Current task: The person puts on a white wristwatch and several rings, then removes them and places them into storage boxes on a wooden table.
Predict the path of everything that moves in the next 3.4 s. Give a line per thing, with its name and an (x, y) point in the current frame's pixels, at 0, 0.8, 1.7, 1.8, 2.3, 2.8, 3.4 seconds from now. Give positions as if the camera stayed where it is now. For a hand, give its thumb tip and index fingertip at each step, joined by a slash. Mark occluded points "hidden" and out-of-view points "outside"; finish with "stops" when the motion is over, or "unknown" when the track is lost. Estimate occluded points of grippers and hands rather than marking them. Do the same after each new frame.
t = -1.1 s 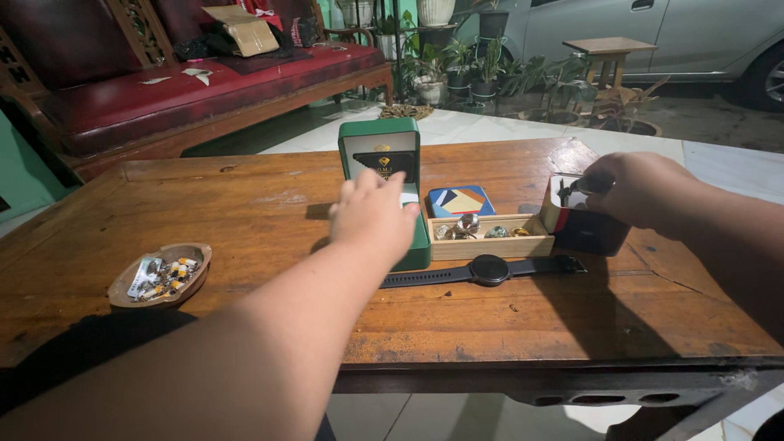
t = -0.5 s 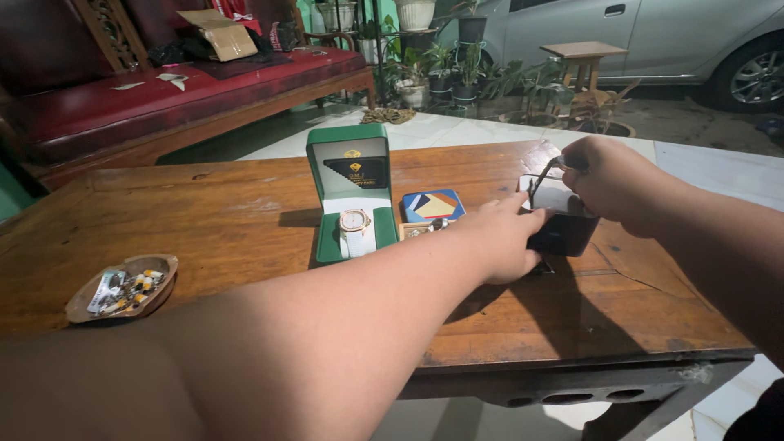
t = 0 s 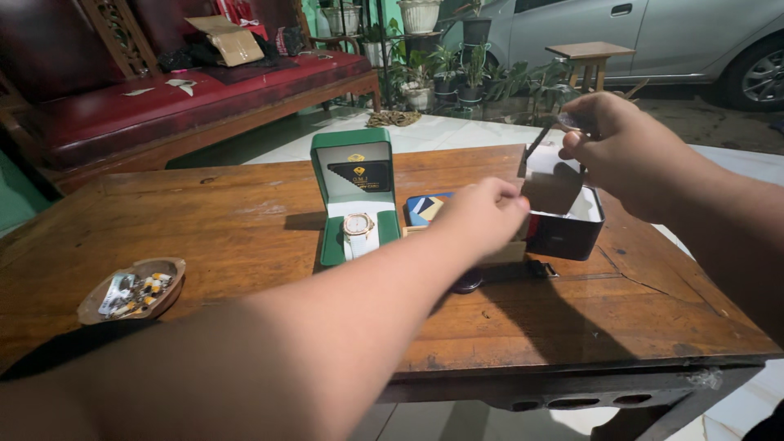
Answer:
dark metal-band wristwatch: (555, 134) (469, 184) (474, 200) (469, 208) (449, 212) (441, 216) (437, 220)
white cardboard watch holder insert: (551, 183) (449, 234) (438, 209) (441, 201) (473, 200) (536, 144) (564, 195)
left hand: (528, 205)/(517, 192) (441, 220)/(451, 198) (438, 211)/(454, 190) (456, 215)/(465, 202) (442, 190)/(457, 188) (431, 195)/(450, 179) (425, 198)/(442, 187)
right hand: (557, 134)/(562, 114) (477, 174)/(471, 174) (480, 177)/(472, 171) (462, 188)/(453, 180) (476, 188)/(473, 197) (554, 156)/(547, 149) (577, 179)/(572, 183)

